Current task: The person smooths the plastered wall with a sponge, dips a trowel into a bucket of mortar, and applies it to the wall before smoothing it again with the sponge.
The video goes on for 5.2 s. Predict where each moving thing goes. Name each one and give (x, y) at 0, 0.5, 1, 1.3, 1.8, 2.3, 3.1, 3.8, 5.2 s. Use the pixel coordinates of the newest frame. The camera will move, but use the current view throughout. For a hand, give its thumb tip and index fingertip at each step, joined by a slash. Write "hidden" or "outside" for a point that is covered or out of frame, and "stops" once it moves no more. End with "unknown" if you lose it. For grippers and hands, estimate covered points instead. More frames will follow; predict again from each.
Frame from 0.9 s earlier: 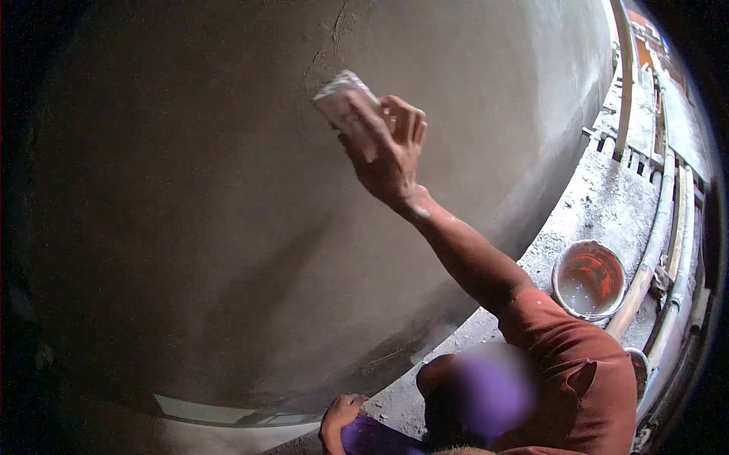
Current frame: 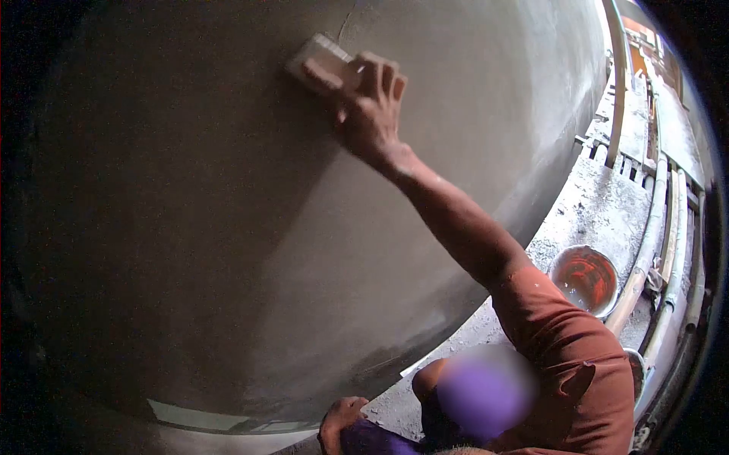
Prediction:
pale rectangular sponge block: (326, 68) (404, 60) (413, 64) (339, 97) (372, 63) (300, 138) (380, 80) (425, 24) (389, 16)
right hand: (334, 109)/(325, 81) (399, 79)/(405, 50) (405, 82)/(413, 51) (344, 127)/(332, 101) (365, 91)/(400, 52) (313, 171)/(322, 122) (370, 105)/(401, 67) (414, 37)/(439, 19) (380, 37)/(406, 11)

